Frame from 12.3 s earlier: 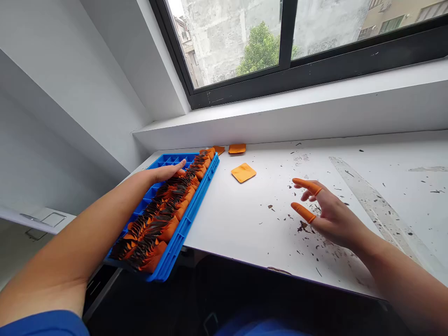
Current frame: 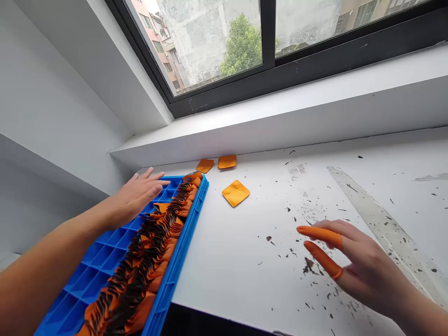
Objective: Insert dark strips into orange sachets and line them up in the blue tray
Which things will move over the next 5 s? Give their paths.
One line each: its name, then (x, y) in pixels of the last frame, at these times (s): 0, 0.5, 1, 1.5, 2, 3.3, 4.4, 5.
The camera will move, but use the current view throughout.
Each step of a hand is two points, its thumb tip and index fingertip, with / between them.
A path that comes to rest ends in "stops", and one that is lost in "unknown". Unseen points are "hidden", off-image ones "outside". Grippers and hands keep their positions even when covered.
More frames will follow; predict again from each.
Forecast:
small stack of orange sachets: (236, 193) (240, 198) (245, 214) (260, 199) (282, 211) (292, 224) (317, 264) (317, 264)
left hand: (162, 188)/(171, 184) (253, 195)/(240, 175) (251, 219)/(235, 194) (257, 184)/(254, 182) (272, 188)/(271, 187) (296, 220)/(277, 189) (309, 228)/(313, 223) (295, 210)/(293, 191)
right hand: (312, 244)/(299, 230) (306, 243)/(294, 231) (299, 245)/(289, 231) (297, 216)/(294, 198) (293, 201)/(291, 188) (296, 202)/(299, 182) (293, 217)/(292, 188) unknown

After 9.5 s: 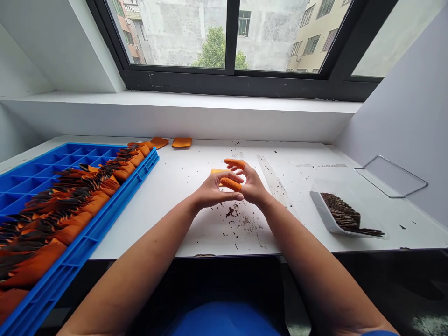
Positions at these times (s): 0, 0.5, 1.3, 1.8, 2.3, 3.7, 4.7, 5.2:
small stack of orange sachets: (220, 174) (220, 174) (225, 178) (214, 166) (222, 165) (231, 182) stops
single orange sachet: hidden hidden hidden hidden hidden (219, 163) (226, 168) (229, 174)
left hand: (243, 198)/(242, 184) (244, 197)/(239, 192) (234, 186)/(228, 168) (217, 172)/(218, 168) (227, 169)/(230, 164) (213, 156)/(208, 159) (224, 164)/(220, 165) (239, 188)/(235, 161)
right hand: (221, 182)/(224, 163) (223, 187)/(224, 164) (229, 168)/(234, 156) (234, 179)/(230, 164) (228, 173)/(232, 161) (230, 167)/(232, 164) (232, 165)/(233, 159) (223, 175)/(235, 179)

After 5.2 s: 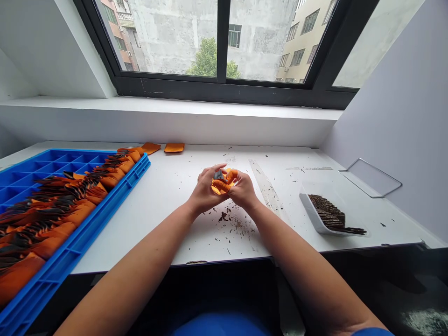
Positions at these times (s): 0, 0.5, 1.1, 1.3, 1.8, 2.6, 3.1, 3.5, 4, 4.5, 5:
left hand: (231, 193)/(226, 167) (225, 188)/(218, 180) (217, 190)/(218, 182) (216, 192)/(219, 184) (226, 189)/(223, 165) (220, 184)/(219, 173) (225, 191)/(232, 174) (220, 186)/(224, 178) (223, 183)/(218, 176) (227, 187)/(223, 177) (226, 188)/(221, 178)
right hand: (214, 181)/(227, 184) (218, 177)/(225, 187) (217, 187)/(219, 181) (218, 190)/(218, 182) (223, 187)/(222, 181) (217, 183)/(222, 183) (223, 187)/(224, 164) (222, 183)/(226, 166) (265, 159)/(257, 156) (325, 180)/(327, 190) (323, 210)/(326, 207)

